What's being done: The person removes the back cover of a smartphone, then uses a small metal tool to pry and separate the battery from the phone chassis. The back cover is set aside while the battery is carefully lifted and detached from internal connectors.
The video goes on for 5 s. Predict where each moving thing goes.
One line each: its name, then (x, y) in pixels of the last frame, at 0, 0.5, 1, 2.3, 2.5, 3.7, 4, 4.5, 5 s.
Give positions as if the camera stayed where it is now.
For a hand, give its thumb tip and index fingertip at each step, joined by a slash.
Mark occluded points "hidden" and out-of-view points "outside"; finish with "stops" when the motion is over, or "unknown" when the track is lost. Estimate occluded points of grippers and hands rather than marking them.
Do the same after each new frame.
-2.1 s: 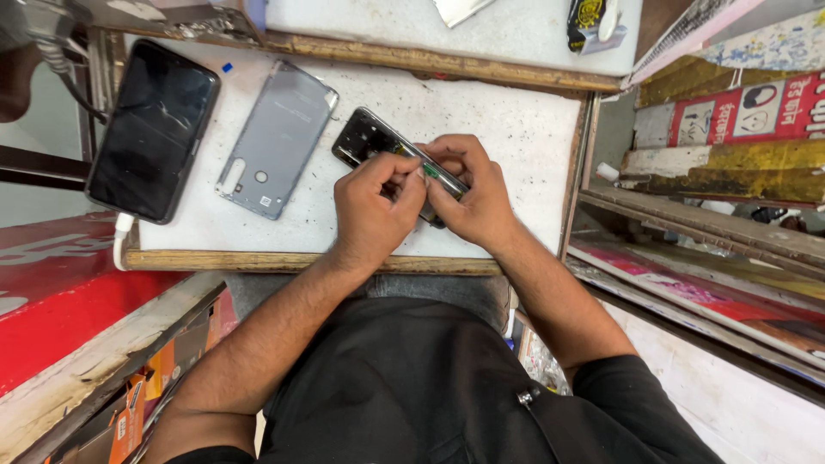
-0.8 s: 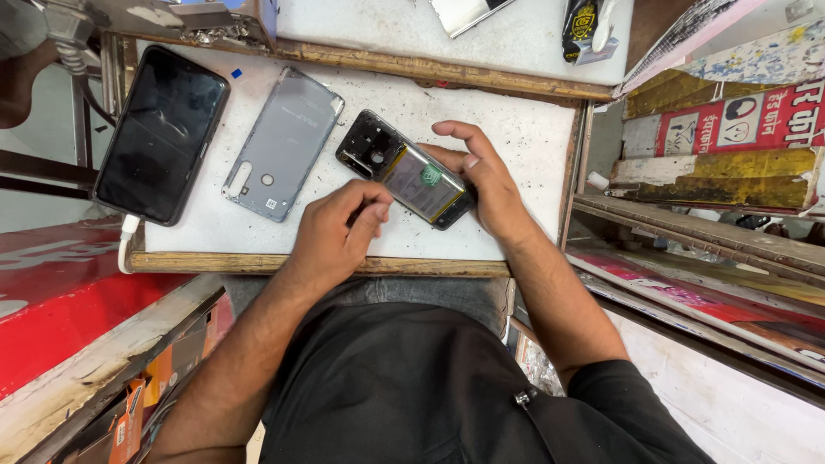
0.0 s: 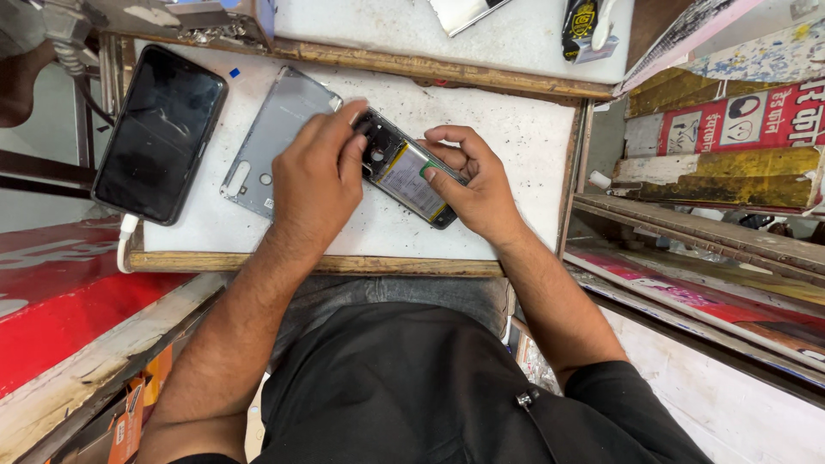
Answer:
open smartphone with exposed battery: (407, 169) (414, 169) (405, 195) (419, 185) (421, 182) (412, 186) stops
small thin metal pry tool: hidden (412, 90) (410, 110) (407, 111) (405, 108) (400, 104) (409, 105) (405, 105) (409, 111)
left hand: (357, 141)/(357, 114) (401, 95)/(392, 94) (407, 114)/(399, 110) (403, 115)/(395, 114) (398, 110)/(391, 109) (399, 109)/(391, 109) (405, 111)/(397, 110) stops
right hand: (430, 173)/(433, 135) (437, 172)/(431, 124) (435, 184)/(430, 120) (440, 144)/(431, 123) (442, 139)/(433, 117) (434, 143)/(420, 117) (442, 150)/(425, 117) (438, 177)/(423, 113) (440, 131)/(421, 118)

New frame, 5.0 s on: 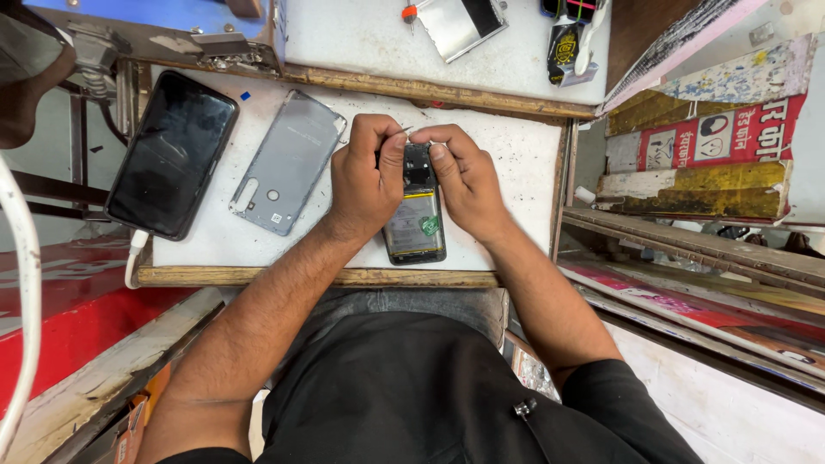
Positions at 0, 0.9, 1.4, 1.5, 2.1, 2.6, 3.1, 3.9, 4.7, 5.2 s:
small thin metal pry tool: (406, 130) (400, 114) (400, 117) (403, 118) (404, 116) (406, 116) (406, 117) (402, 121) (408, 125) (410, 125)
right hand: (436, 148)/(418, 136) (465, 121)/(465, 122) (438, 168)/(419, 122) (439, 168)/(422, 124) (447, 170)/(424, 125) (444, 166)/(424, 126) (442, 177)/(424, 128) (429, 156)/(422, 140) (425, 128)/(429, 146) (427, 135)/(429, 152)

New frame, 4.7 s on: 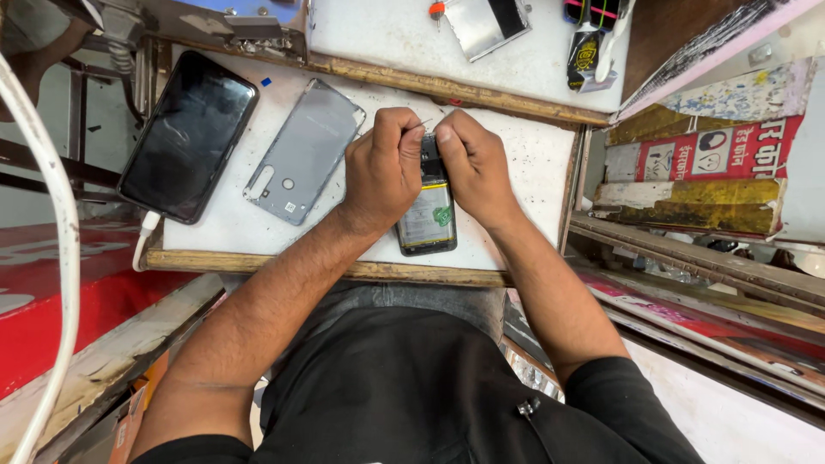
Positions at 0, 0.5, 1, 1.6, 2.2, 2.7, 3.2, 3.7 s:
small thin metal pry tool: (424, 122) (425, 122) (409, 114) (407, 113) (407, 109) (407, 113) (406, 113) (401, 108)
left hand: (419, 126)/(410, 123) (420, 126)/(411, 125) (409, 123)/(402, 121) (405, 119)/(400, 120) (403, 117)/(398, 117) stops
right hand: (440, 126)/(442, 145) (441, 134)/(441, 150) (434, 153)/(437, 150) (478, 102)/(457, 135) (490, 106)/(492, 119) (439, 143)/(439, 124) (439, 166)/(452, 162) (471, 145)/(476, 153)

